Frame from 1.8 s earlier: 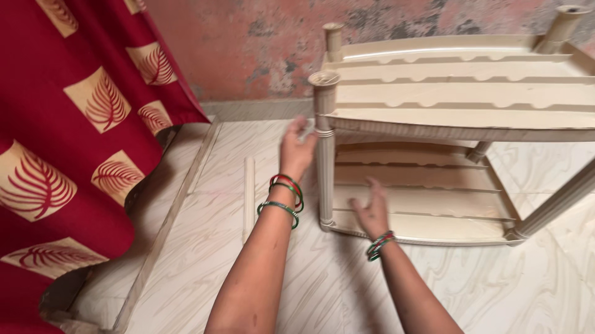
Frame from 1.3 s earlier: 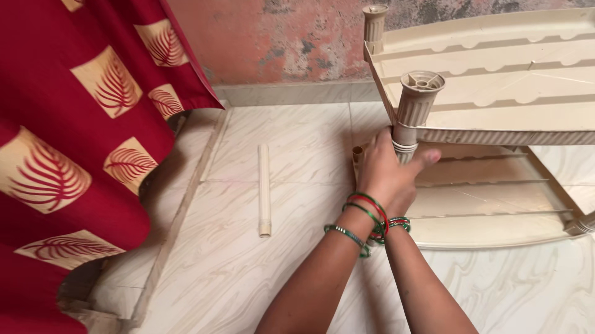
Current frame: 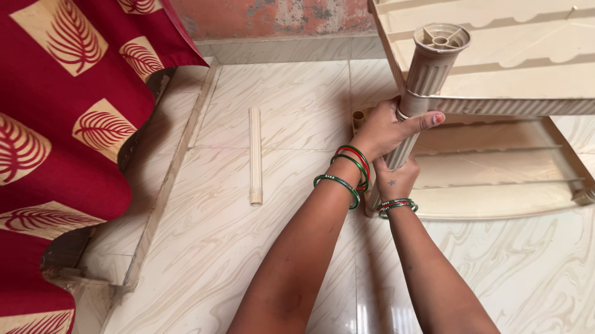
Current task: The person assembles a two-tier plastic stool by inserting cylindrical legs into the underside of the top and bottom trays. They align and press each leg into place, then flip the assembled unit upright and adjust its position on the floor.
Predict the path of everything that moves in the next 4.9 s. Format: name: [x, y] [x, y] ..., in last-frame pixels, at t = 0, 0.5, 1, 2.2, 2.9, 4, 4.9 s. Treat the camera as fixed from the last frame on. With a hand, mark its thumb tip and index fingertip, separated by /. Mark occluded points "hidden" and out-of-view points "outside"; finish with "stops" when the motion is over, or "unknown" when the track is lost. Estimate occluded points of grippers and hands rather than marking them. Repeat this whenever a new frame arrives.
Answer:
beige two-tier plastic stool: [479, 107] [463, 115] [483, 115] [479, 80] [496, 79] [479, 94] [479, 94]
ribbed beige plastic leg: [255, 155] [255, 155] [255, 155] [255, 155] [255, 155] [251, 154] [358, 155]
left hand: [436, 122]/[424, 118] [425, 134]/[421, 127] [419, 129]/[407, 106] [509, 91]/[434, 99] [511, 85]/[485, 91] [262, 194]/[257, 184] [351, 232]/[343, 209]
right hand: [376, 152]/[387, 154] [380, 158]/[378, 149] [378, 147]/[382, 148] [483, 168]/[472, 144] [586, 109]/outside [292, 200]/[282, 180] [346, 183]/[356, 171]

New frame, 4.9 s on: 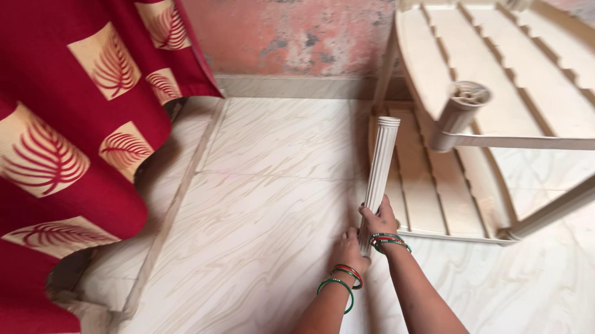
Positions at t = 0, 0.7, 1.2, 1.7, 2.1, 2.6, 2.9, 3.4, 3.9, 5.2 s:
beige two-tier plastic stool: [474, 130] [474, 130] [474, 130] [474, 130] [474, 130] [474, 130] [474, 130] [474, 130] [505, 119] [511, 130]
ribbed beige plastic leg: [377, 181] [430, 191] [454, 187] [528, 213] [482, 194] [430, 182] [426, 180] [432, 177] [426, 172] [425, 181]
left hand: [366, 257]/[357, 233] [405, 247]/[400, 228] [396, 219]/[398, 212] [377, 231]/[386, 218] [379, 233]/[385, 214] [380, 231]/[390, 216] [376, 200]/[380, 187] [455, 172]/[427, 151] [444, 164]/[420, 147] [458, 149]/[452, 142]
right hand: [361, 208]/[370, 196] [402, 224]/[410, 215] [446, 222]/[462, 211] [480, 212]/[485, 209] [438, 199]/[451, 190] [401, 201]/[417, 195] [398, 203]/[412, 194] [455, 182]/[442, 174] [502, 127]/[476, 129] [510, 128]/[499, 133]

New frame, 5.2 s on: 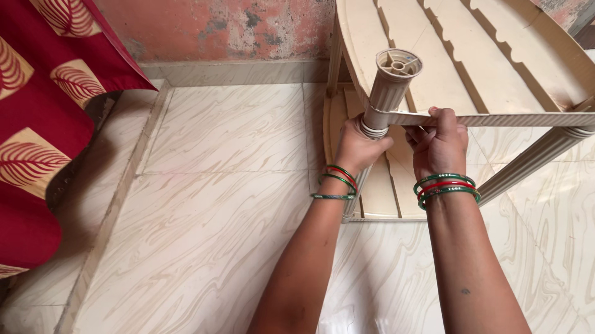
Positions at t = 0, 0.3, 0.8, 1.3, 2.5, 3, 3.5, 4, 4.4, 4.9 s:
beige two-tier plastic stool: [442, 111] [453, 103] [463, 100] [460, 100] [471, 98] [480, 105] [489, 92] [484, 95] [490, 90] [457, 103]
ribbed beige plastic leg: [362, 172] [388, 182] [400, 188] [406, 188] [404, 194] [428, 202] [495, 190] [517, 189] [519, 192] [563, 206]
left hand: [390, 136]/[385, 128] [388, 99]/[390, 96] [376, 80]/[348, 79] [383, 83]/[363, 71] [384, 82]/[352, 77] [411, 87]/[362, 82] [525, 122]/[503, 114] [547, 124]/[523, 116] [553, 128]/[533, 120] outside
right hand: [436, 110]/[427, 115] [471, 116]/[465, 121] [396, 146]/[400, 138] [403, 157]/[400, 140] [396, 153]/[398, 153] [419, 162]/[423, 150] [496, 143]/[499, 124] [520, 134]/[534, 123] [528, 142]/[536, 128] [573, 147]/[580, 143]

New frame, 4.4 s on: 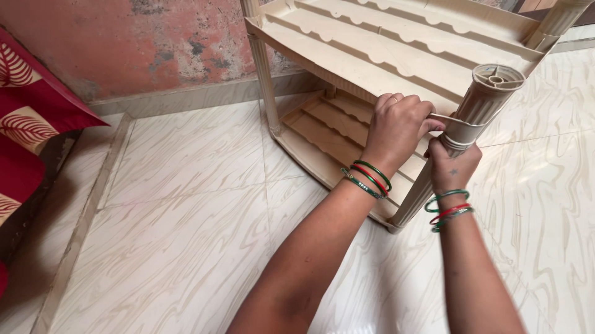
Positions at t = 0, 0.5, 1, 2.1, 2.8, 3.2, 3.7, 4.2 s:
beige two-tier plastic stool: [386, 97] [362, 111] [338, 114] [352, 114] [345, 112] [346, 132] [327, 120] [306, 122]
ribbed beige plastic leg: [421, 188] [460, 193] [445, 189] [464, 188] [452, 192] stops
left hand: [441, 126]/[424, 121] [484, 142]/[488, 128] [488, 136]/[474, 127] [509, 134]/[498, 130] [374, 129]/[388, 101] [278, 117]/[283, 90] [314, 129]/[314, 108] [244, 102]/[251, 75]
right hand: [434, 140]/[440, 125] [476, 140]/[483, 134] [459, 148]/[458, 135] [475, 132]/[478, 135] [423, 146]/[500, 151] [363, 128]/[435, 129] [394, 121]/[418, 114] [250, 152]/[260, 125]

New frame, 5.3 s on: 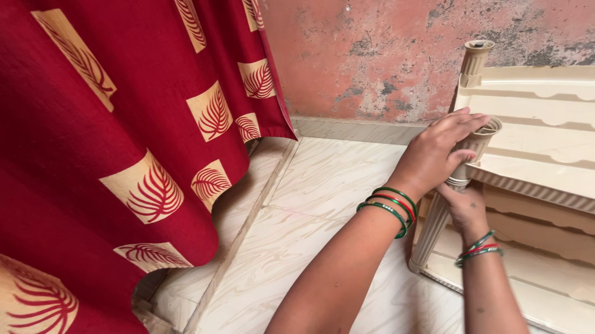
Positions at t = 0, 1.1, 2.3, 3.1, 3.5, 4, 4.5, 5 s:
beige two-tier plastic stool: [511, 190] [581, 194] [581, 193] outside outside outside outside outside
left hand: [473, 154]/[487, 116] [465, 154]/[444, 131] [566, 220]/[531, 189] outside outside [525, 222]/[475, 167] [540, 213]/[514, 181] outside
right hand: [436, 179]/[438, 177] [429, 114]/[437, 121] [565, 170]/[571, 175] outside outside [494, 164]/[492, 153] [528, 177]/[582, 170] outside

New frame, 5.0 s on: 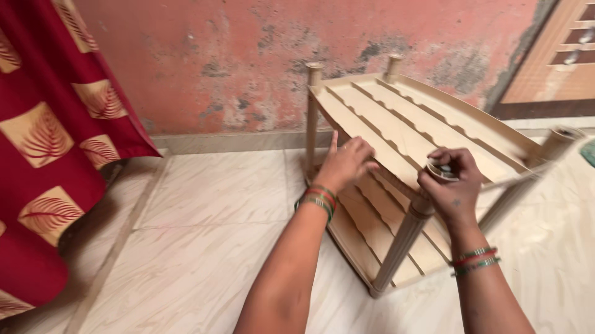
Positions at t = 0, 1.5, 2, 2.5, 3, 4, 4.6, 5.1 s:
beige two-tier plastic stool: [418, 172] [393, 167] [385, 167] [394, 161] [423, 164] [423, 160] [413, 157] [406, 167]
left hand: [380, 167]/[374, 150] [323, 170]/[308, 159] [319, 176]/[320, 180] [372, 187]/[386, 190] [357, 138]/[355, 112] [375, 174]/[370, 142] [399, 188]/[390, 174] [353, 157]/[367, 129]
right hand: [422, 171]/[442, 161] [319, 142]/[328, 109] [296, 117]/[306, 119] [374, 139]/[386, 142] [369, 164]/[377, 143] [371, 141]/[388, 112] [399, 144]/[406, 143] [423, 167]/[430, 155]

